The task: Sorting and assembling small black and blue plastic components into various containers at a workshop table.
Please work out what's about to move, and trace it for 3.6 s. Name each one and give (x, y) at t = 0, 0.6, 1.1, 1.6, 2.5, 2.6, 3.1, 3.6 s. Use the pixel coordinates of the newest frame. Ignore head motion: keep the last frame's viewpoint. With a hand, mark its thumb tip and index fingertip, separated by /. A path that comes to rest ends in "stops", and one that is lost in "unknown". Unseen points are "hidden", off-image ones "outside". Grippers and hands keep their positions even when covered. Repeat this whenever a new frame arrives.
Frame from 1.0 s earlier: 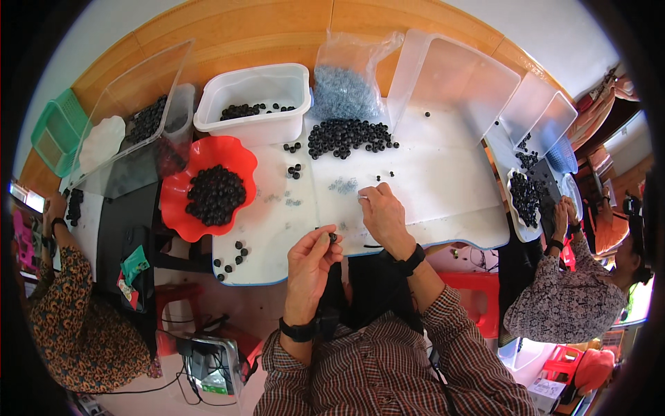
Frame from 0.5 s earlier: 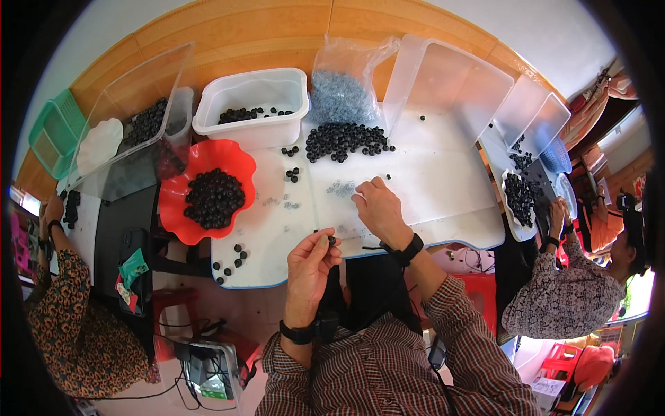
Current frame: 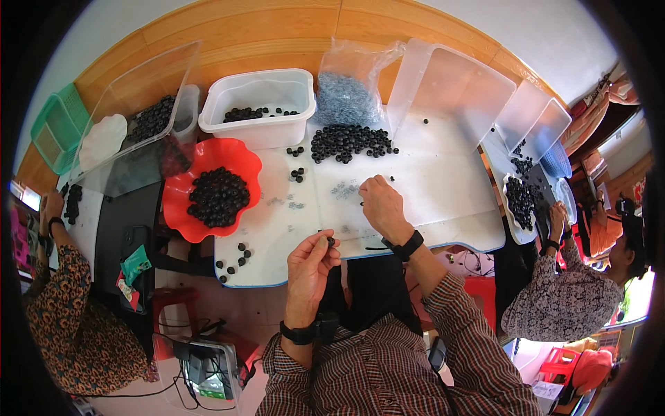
tiny translucent blue plastic insert: hidden (366, 203) (361, 228) (354, 234) hidden hidden hidden hidden
right hand: (363, 191)/(366, 192) (369, 206)/(371, 203) (367, 232)/(365, 226) (361, 239)/(361, 235) (357, 242)/(357, 240) (356, 241)/(357, 239) (354, 240)/(356, 238) (360, 245)/(362, 240)

